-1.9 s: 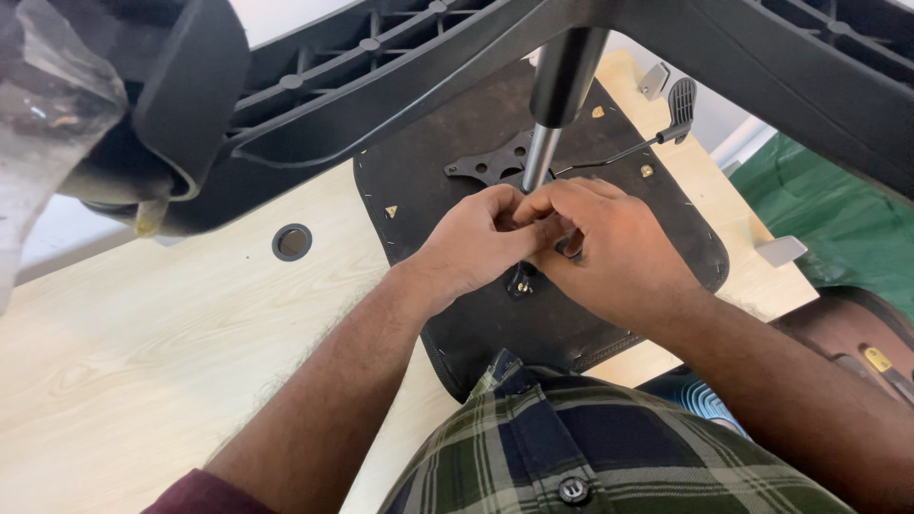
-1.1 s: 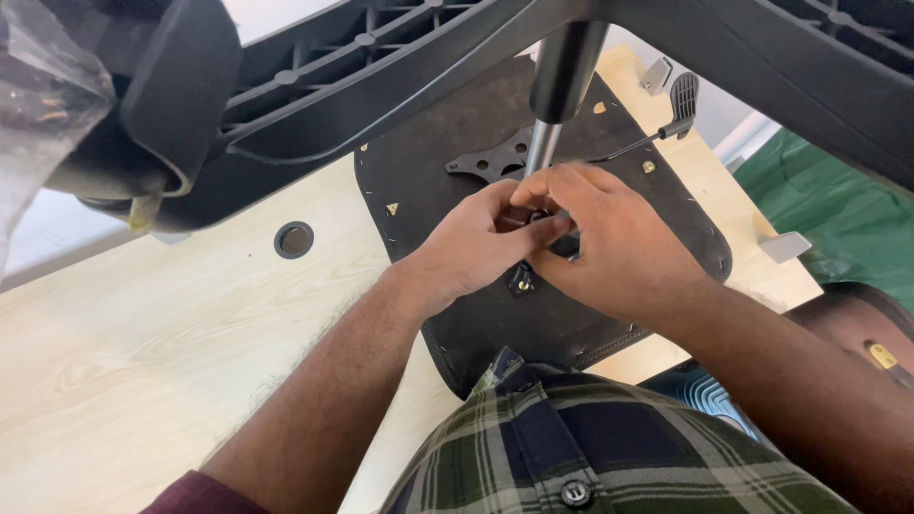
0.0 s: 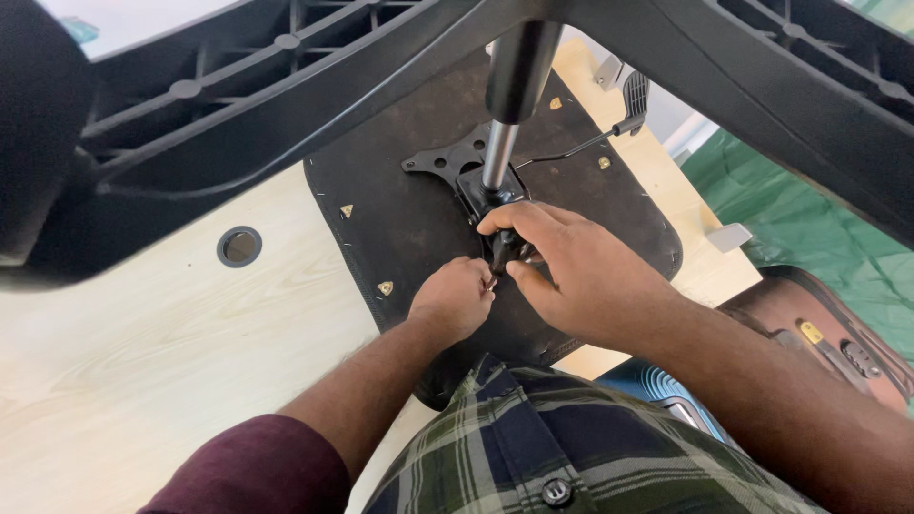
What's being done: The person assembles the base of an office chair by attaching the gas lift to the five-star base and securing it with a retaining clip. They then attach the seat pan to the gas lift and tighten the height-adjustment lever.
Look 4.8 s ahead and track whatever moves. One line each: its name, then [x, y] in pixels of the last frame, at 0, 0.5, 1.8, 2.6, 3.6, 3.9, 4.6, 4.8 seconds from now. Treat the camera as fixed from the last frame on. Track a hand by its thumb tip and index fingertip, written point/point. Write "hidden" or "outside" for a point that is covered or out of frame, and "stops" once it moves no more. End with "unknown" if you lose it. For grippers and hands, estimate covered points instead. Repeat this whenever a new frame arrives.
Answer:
black office chair: [507, 124] [507, 124] [507, 124] [503, 139] [464, 177] [460, 179] [454, 167] [452, 165]
black-handled screwdriver: [504, 244] [517, 229] [553, 230] [553, 250] [558, 260] stops
left hand: [490, 297]/[487, 284] [486, 283]/[480, 277] [423, 180]/[427, 173] [312, 171]/[280, 147] [345, 275]/[318, 260] [337, 284]/[318, 269] [353, 273]/[343, 245] [349, 264]/[344, 247]
right hand: [518, 270]/[492, 228] [513, 255]/[505, 207] [545, 255]/[540, 207] [546, 274]/[542, 229] [544, 274]/[544, 233] [541, 281]/[541, 240] stops

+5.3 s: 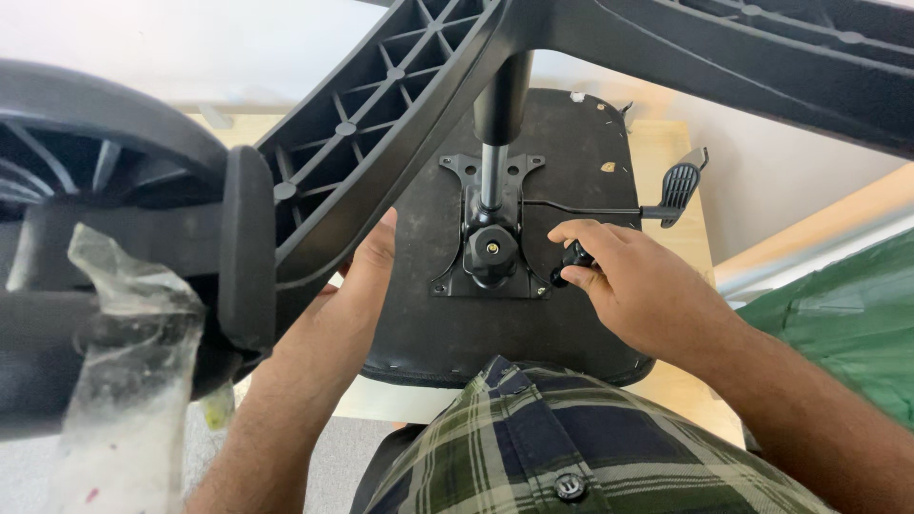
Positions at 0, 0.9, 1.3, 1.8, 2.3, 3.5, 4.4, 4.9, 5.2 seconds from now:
black-handled screwdriver: [573, 260] [574, 255] [573, 252] [571, 254] [575, 255] [587, 234] [588, 238] [578, 234] [586, 236]
left hand: [389, 221]/[392, 233] [486, 279]/[480, 273] [510, 338]/[520, 302] [521, 345]/[543, 299] [528, 344]/[543, 294] [593, 227]/[567, 229] [593, 225]/[569, 214] [592, 222]/[552, 226] [589, 228]/[543, 242]
right hand: [563, 275]/[560, 237] [566, 267]/[561, 231] [568, 265]/[560, 227] [569, 269]/[553, 236] [570, 268]/[557, 234] [573, 250]/[578, 204] [568, 258]/[555, 221] [569, 258]/[562, 214] [567, 258]/[571, 217]

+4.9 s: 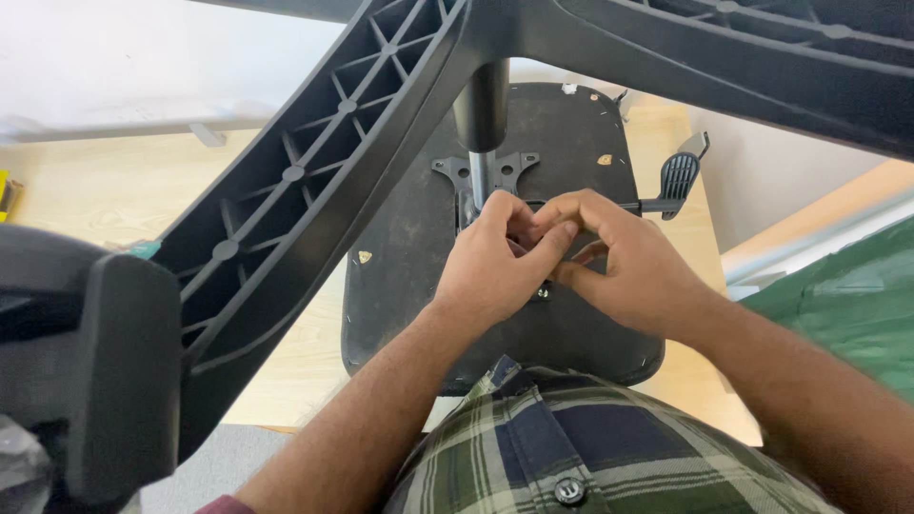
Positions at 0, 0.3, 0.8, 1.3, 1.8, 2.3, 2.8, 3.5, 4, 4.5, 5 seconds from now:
metal screw: [517, 246] hidden hidden hidden hidden hidden hidden [514, 214] [520, 211] [519, 218] [527, 221]
left hand: [570, 233]/[532, 238] [568, 239]/[525, 254] [570, 233]/[540, 244] [574, 238]/[545, 241] [573, 243]/[528, 249] [568, 242]/[556, 233] [557, 247]/[550, 246] [561, 229]/[538, 226] [568, 229]/[550, 223] [570, 235]/[547, 223] [572, 235]/[560, 218]
right hand: [548, 270]/[539, 226] [546, 271]/[549, 228] [552, 269]/[554, 230] [556, 264]/[556, 220] [554, 267]/[556, 219] [550, 262]/[548, 232] [541, 269]/[547, 235] [550, 254]/[557, 226] [553, 254]/[552, 220] [556, 256]/[549, 224] [554, 257]/[549, 217]

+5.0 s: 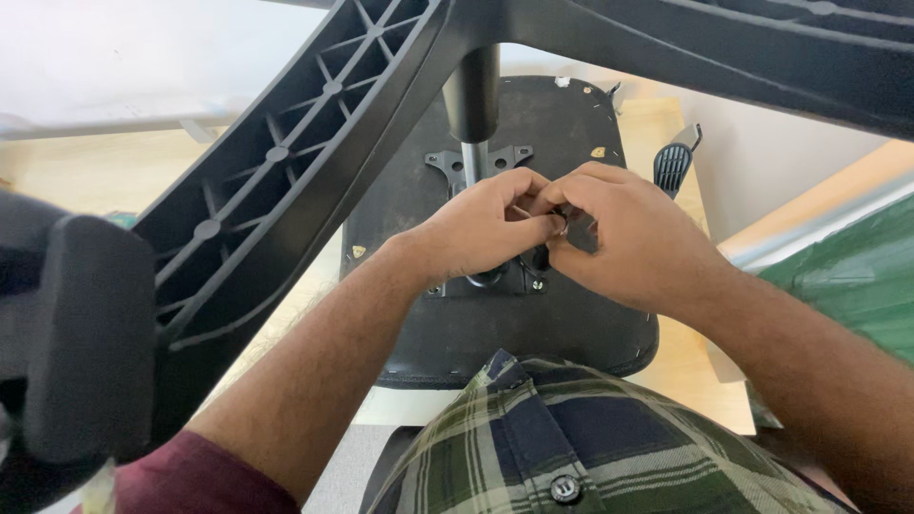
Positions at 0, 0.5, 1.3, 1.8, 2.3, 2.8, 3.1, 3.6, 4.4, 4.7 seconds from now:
left hand: [564, 226]/[553, 210] [570, 230]/[542, 222] [560, 223]/[545, 210] [561, 223]/[556, 209] [540, 235]/[540, 212] [562, 232]/[537, 226] [558, 221]/[555, 211] [564, 227]/[550, 214] [566, 225]/[553, 210] [567, 230]/[547, 223]

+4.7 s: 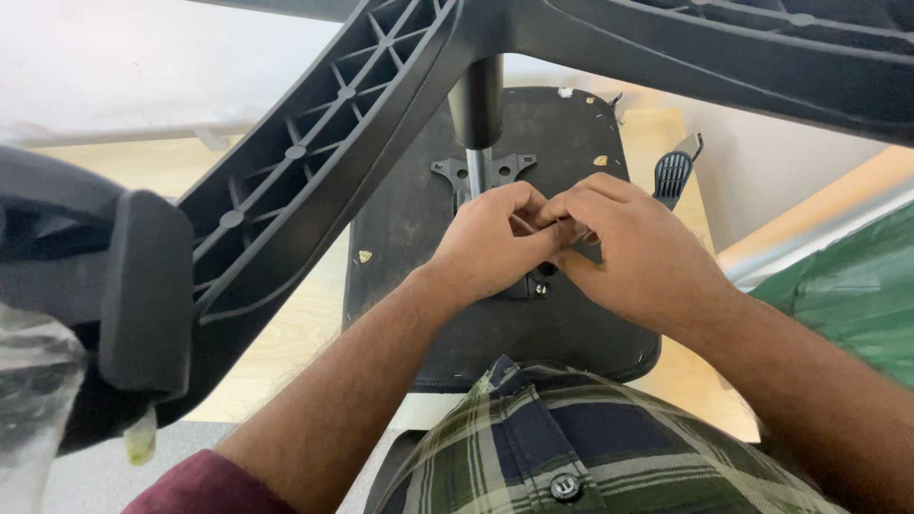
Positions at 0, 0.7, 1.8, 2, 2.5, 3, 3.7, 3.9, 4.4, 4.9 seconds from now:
metal screw: [524, 224] [521, 220] [521, 209] [516, 204] [517, 203] [517, 206] [515, 208] [514, 208] [513, 209] [523, 207]
left hand: [571, 233]/[550, 226] [568, 221]/[553, 221] [565, 220]/[556, 208] [566, 218]/[549, 205] [571, 217]/[541, 210] [574, 218]/[541, 209] [576, 227]/[567, 219] [576, 222]/[552, 218] [570, 220]/[550, 216] [576, 227]/[561, 213]
right hand: [558, 259]/[550, 219] [549, 257]/[547, 216] [549, 246]/[543, 203] [546, 243]/[553, 206] [545, 246]/[554, 211] [548, 243]/[551, 203] [545, 257]/[544, 213] [548, 249]/[546, 210] stops

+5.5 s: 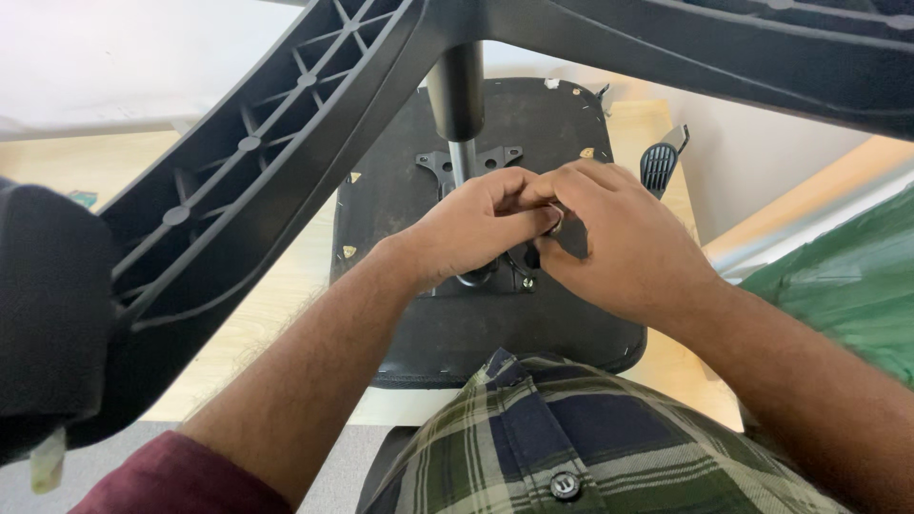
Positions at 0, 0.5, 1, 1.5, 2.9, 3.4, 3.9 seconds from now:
black-handled screwdriver: [533, 246] [538, 245] [535, 249] [537, 248] [533, 239] [536, 238] [508, 224]
left hand: [560, 214]/[555, 206] [556, 221]/[547, 207] [562, 223]/[546, 212] [554, 224]/[546, 216] [555, 217]/[547, 202] [552, 219]/[551, 207] [528, 232]/[515, 206]
right hand: [542, 246]/[535, 203] [543, 245]/[537, 198] [530, 249]/[532, 207] [536, 242]/[534, 209] [533, 243]/[530, 196] [537, 249]/[529, 201] [525, 296]/[537, 261]

